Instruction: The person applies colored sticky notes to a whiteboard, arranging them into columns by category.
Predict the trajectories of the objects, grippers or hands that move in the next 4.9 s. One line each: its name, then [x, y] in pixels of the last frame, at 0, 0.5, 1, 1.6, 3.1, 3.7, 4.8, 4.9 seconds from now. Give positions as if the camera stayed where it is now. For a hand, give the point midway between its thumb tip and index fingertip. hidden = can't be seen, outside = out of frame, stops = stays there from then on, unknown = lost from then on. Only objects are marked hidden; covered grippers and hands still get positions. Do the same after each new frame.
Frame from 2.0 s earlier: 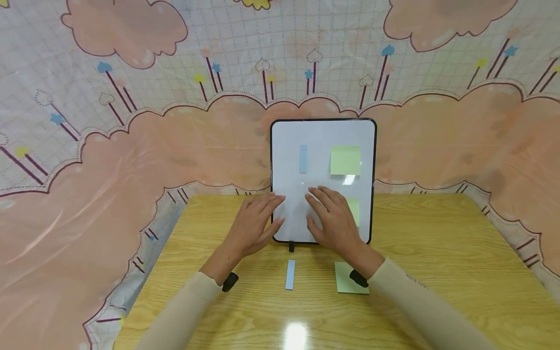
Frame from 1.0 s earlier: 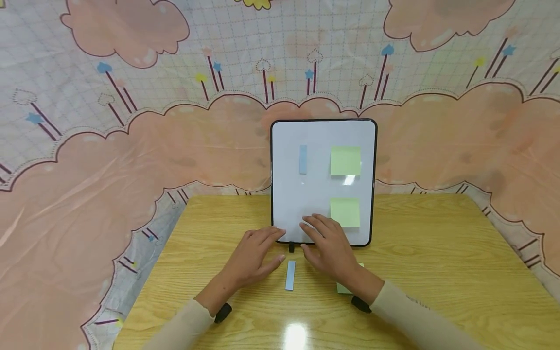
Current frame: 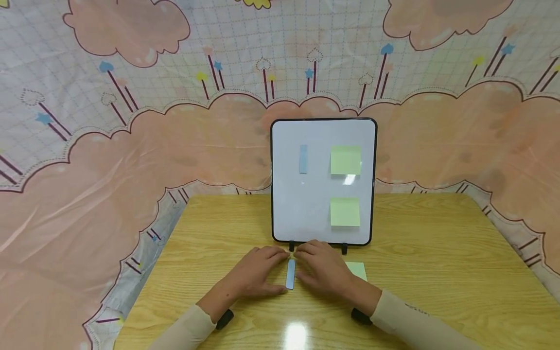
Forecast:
left hand: [283, 271] [282, 272] [282, 272] [282, 270] [278, 277] [281, 285] stops
right hand: [289, 263] [284, 277] [283, 280] [283, 277] [283, 267] [282, 267] [284, 264] [285, 263]

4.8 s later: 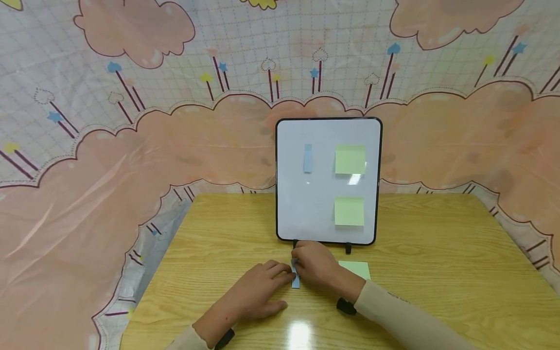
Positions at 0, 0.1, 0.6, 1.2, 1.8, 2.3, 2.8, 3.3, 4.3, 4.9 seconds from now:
narrow blue sticky note: [295, 266] [295, 266] [294, 263] [295, 259] [295, 251] [299, 242] [302, 231] [305, 220] [306, 213] [305, 211]
right hand: [289, 264] [289, 263] [290, 264] [290, 259] [290, 249] [291, 243] [295, 230] [301, 216] [301, 204] [300, 204]

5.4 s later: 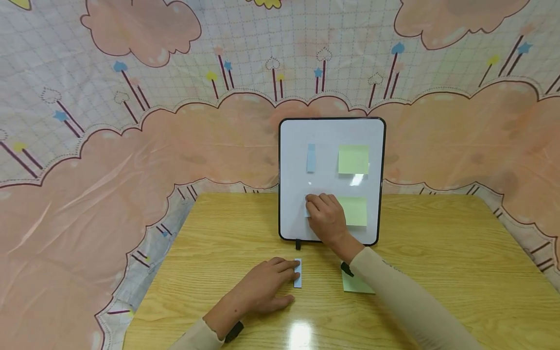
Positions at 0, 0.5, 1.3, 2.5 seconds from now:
right hand: [304, 204] [303, 210] [302, 218] [305, 226]

